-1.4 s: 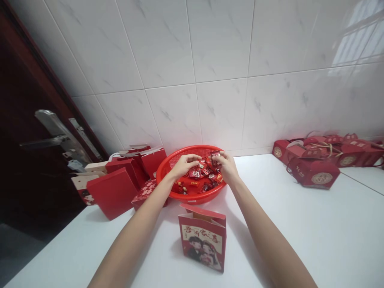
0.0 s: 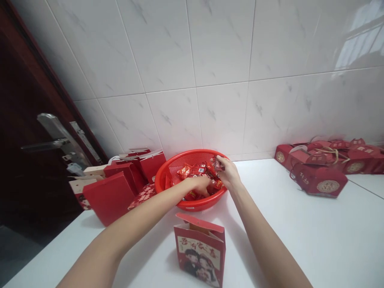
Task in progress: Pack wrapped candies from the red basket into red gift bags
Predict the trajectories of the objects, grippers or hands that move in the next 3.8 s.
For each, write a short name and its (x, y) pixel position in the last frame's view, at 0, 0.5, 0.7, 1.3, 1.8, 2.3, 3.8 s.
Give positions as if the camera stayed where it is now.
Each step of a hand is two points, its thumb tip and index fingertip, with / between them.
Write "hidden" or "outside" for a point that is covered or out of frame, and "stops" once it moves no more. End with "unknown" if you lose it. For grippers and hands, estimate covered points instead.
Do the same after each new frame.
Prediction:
handful of red wrapped candies: (218, 164) (225, 162) (226, 162) (224, 163) stops
left hand: (206, 197)/(212, 196) (212, 174)/(218, 172) (216, 183)/(221, 173) (198, 179)/(198, 178) (176, 205)/(183, 193) (199, 177)/(202, 173) (199, 172)/(202, 172)
right hand: (215, 155)/(219, 159) (226, 153)/(226, 158) (228, 153)/(228, 159) (227, 153)/(228, 157) (226, 155)/(227, 157) stops

